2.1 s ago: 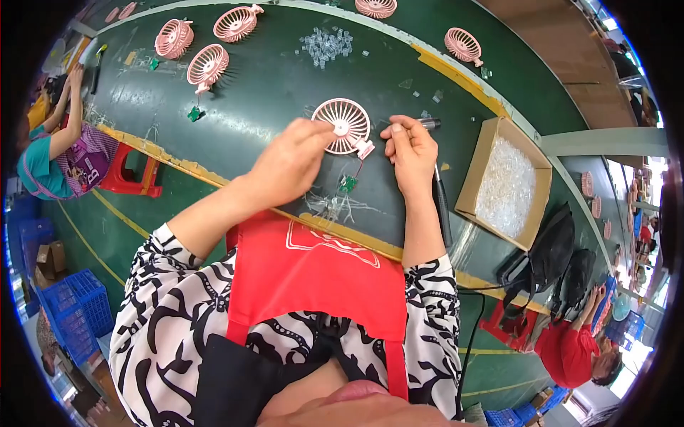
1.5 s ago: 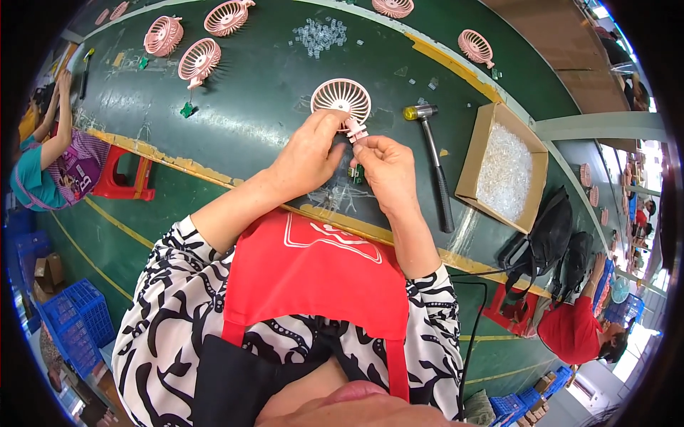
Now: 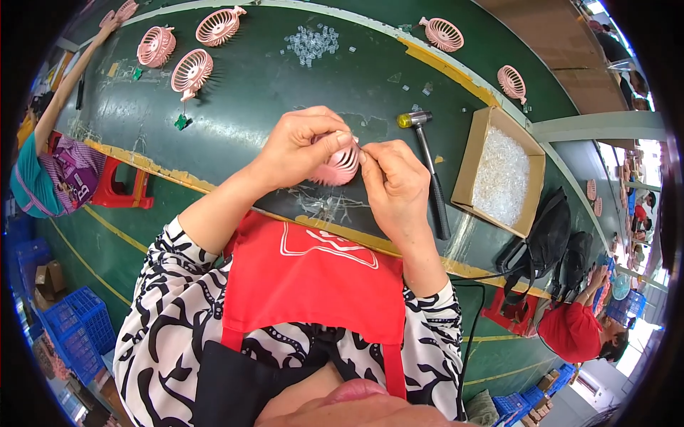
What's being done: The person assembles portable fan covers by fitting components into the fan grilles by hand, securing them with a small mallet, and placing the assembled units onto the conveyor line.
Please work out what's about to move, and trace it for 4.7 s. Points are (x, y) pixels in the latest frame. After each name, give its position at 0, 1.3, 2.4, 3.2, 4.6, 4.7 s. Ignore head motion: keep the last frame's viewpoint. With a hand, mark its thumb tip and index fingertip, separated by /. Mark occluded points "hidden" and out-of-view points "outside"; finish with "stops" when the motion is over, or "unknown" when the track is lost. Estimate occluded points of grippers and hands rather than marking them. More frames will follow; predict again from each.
pink fan grille with circuit board: (333, 159) (322, 150) (342, 181) (350, 199) (289, 195) (296, 195)
small black mallet with yellow tip: (430, 169) (411, 158) (269, 296) stops
left hand: (346, 139)/(349, 139) (337, 176)/(323, 111) (350, 204)/(346, 142) (318, 93)/(317, 90) (294, 149)/(300, 157) (304, 147)/(310, 156)
right hand: (367, 155)/(367, 148) (405, 165)/(417, 160) (396, 176)/(399, 167) (378, 182)/(373, 179) (313, 166)/(310, 167) (322, 165)/(320, 167)

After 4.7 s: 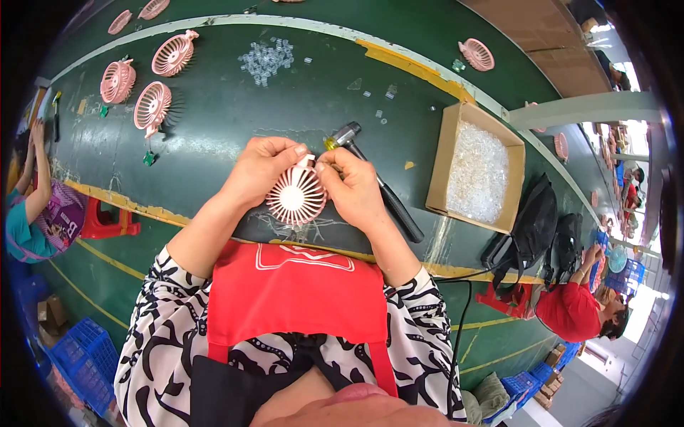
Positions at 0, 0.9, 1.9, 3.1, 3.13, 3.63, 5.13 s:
pink fan grille with circuit board: (296, 195) (289, 118) (226, 154) stops
pink fan grille with circuit board: hidden (240, 86) (133, 154) (193, 324) (195, 324) (190, 325) (229, 337)
small black mallet with yellow tip: (378, 181) (378, 181) (378, 181) (378, 181) (378, 181) (378, 181) (280, 271)
left hand: (304, 147)/(310, 156) (274, 93)/(280, 90) (144, 172)/(141, 175) (225, 333)/(215, 325) (227, 333)/(216, 323) (217, 333)/(202, 323) (227, 301)/(225, 299)
right hand: (322, 165)/(320, 167) (263, 264)/(265, 243) (210, 310)/(203, 297) (233, 324)/(233, 312) (233, 327)/(235, 314) (229, 329)/(228, 327) (263, 278)/(261, 264)

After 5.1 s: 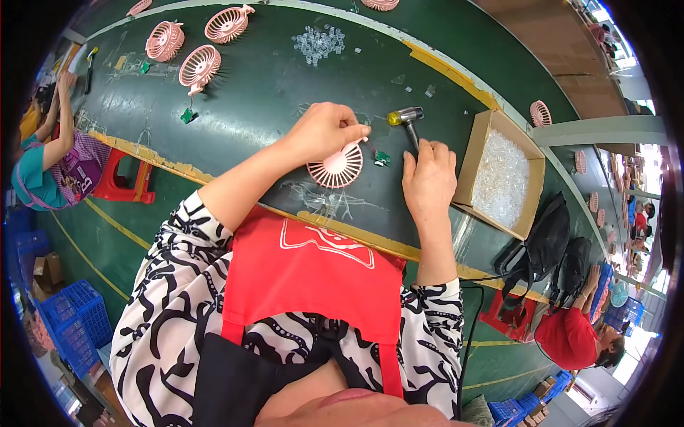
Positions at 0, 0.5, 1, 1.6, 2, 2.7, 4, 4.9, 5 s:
pink fan grille with circuit board: (335, 161) (333, 151) (332, 153) (330, 160) (331, 162) (336, 169) (351, 185) (384, 35) (405, 14)
small black mallet with yellow tip: (423, 163) (395, 162) (390, 179) (425, 174) stops
left hand: (369, 137)/(356, 135) (346, 182)/(335, 116) (348, 182)/(334, 114) (347, 191)/(336, 125) (348, 193)/(342, 135) (295, 52)/(292, 47) (345, 155)/(352, 151) (384, 49)/(377, 47) (409, 37)/(406, 31)
right hand: (411, 154)/(422, 145) (391, 170)/(397, 154) (385, 182)/(386, 162) (374, 150)/(374, 146) (367, 152)/(359, 153) (366, 154)/(362, 160) (363, 156)/(355, 161) (363, 136)/(360, 131) (362, 139)/(360, 133)

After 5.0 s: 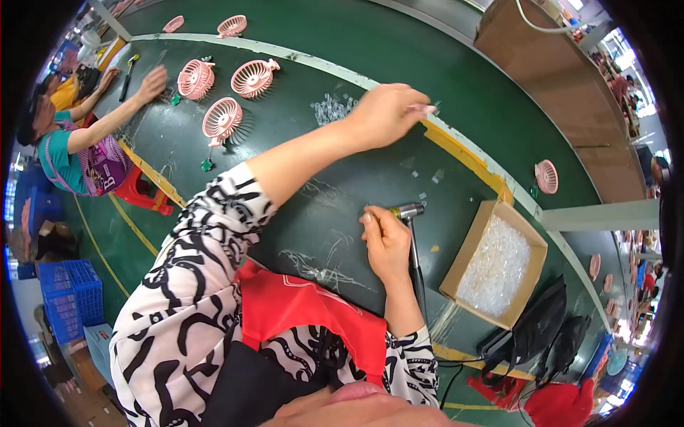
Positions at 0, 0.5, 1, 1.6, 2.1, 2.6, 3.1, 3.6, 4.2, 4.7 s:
pink fan grille with circuit board: (411, 110) (464, 103) stops
pink fan grille with circuit board: (252, 78) (252, 75) (316, 106) (346, 199) (346, 189) (348, 189) (346, 241) (331, 260) (344, 231) (350, 226)
small black mallet with yellow tip: (416, 264) (416, 264) (416, 264) (416, 264) (416, 264) (416, 264) (416, 264) (416, 264) (422, 254) (392, 253)
left hand: (425, 118)/(425, 109) (299, 76)/(280, 63) (313, 136)/(316, 128) (341, 231)/(354, 206) (344, 220)/(353, 195) (346, 220)/(354, 200) (358, 227)/(363, 220) (352, 219)/(355, 231) (372, 215)/(363, 195) (357, 246)/(348, 186)
right hand: (366, 217)/(365, 210) (369, 216)/(368, 210) (389, 211)/(383, 204) (366, 221)/(371, 219) (352, 229)/(350, 228) (353, 230)/(350, 229) (366, 238)/(368, 234) (368, 245)/(370, 244) (416, 243)/(426, 240) (387, 251)/(396, 237)

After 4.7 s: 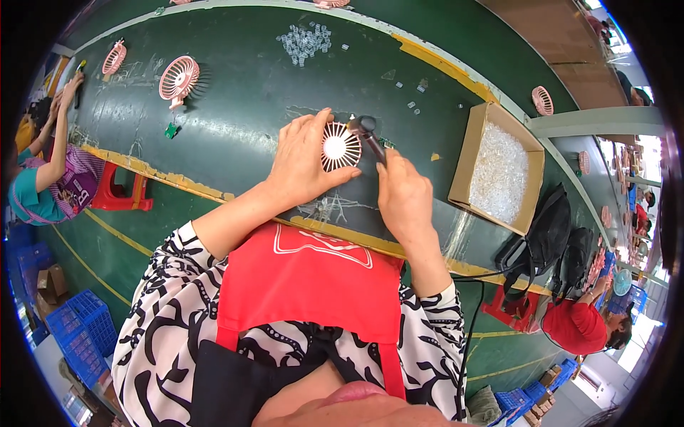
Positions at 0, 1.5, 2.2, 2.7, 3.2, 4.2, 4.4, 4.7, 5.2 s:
pink fan grille with circuit board: (338, 147) (334, 171) (339, 184) (341, 196) (330, 175) outside stops
pink fan grille with circuit board: (180, 78) (180, 78) (180, 78) (180, 78) (180, 78) (180, 78) (177, 84) (200, 101) (292, 129)
small black mallet with yellow tip: (388, 168) (415, 175) stops
left hand: (348, 171)/(326, 110) (275, 43)/(271, 38) (329, 135)/(337, 128) (337, 155)/(345, 149) (336, 144)/(342, 142) (219, 50)/(227, 36) (168, 95)/(172, 80) (201, 107)/(203, 101) (285, 156)/(305, 131)
right hand: (382, 168)/(389, 151) (366, 153)/(364, 154) (361, 152)/(356, 153) (357, 157)/(350, 162) (344, 143)/(341, 149) (358, 133)/(351, 128) (358, 134)/(351, 128) (364, 131)/(357, 125) (337, 153)/(333, 148)

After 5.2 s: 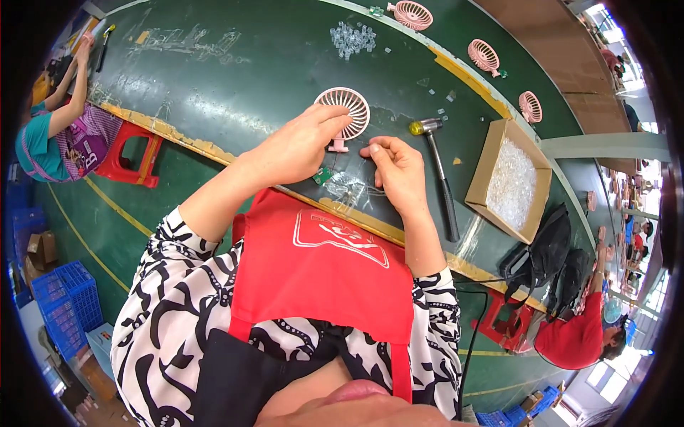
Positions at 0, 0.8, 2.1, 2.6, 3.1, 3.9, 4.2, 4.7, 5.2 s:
pink fan grille with circuit board: (342, 113) (348, 111) (352, 169) (356, 146) (354, 136) (351, 144) (356, 150) (364, 165) (360, 165)
small black mallet with yellow tip: (441, 175) (441, 175) (441, 175) (440, 176) (412, 151) (423, 167) (434, 177) stops
left hand: (324, 140)/(347, 120) (343, 148)/(355, 123) (371, 132)/(374, 146) (382, 129)/(373, 128) (363, 166)/(348, 102) (360, 170)/(349, 107) (360, 178)/(356, 115) (361, 137)/(365, 114) (339, 61)/(335, 57)
right hand: (372, 146)/(367, 142) (353, 155)/(351, 155) (391, 157)/(392, 153) (429, 163)/(440, 157) (401, 153)/(410, 141) (414, 162)/(419, 149) (393, 144)/(394, 139) (390, 150)/(383, 153) (387, 150)/(381, 153)

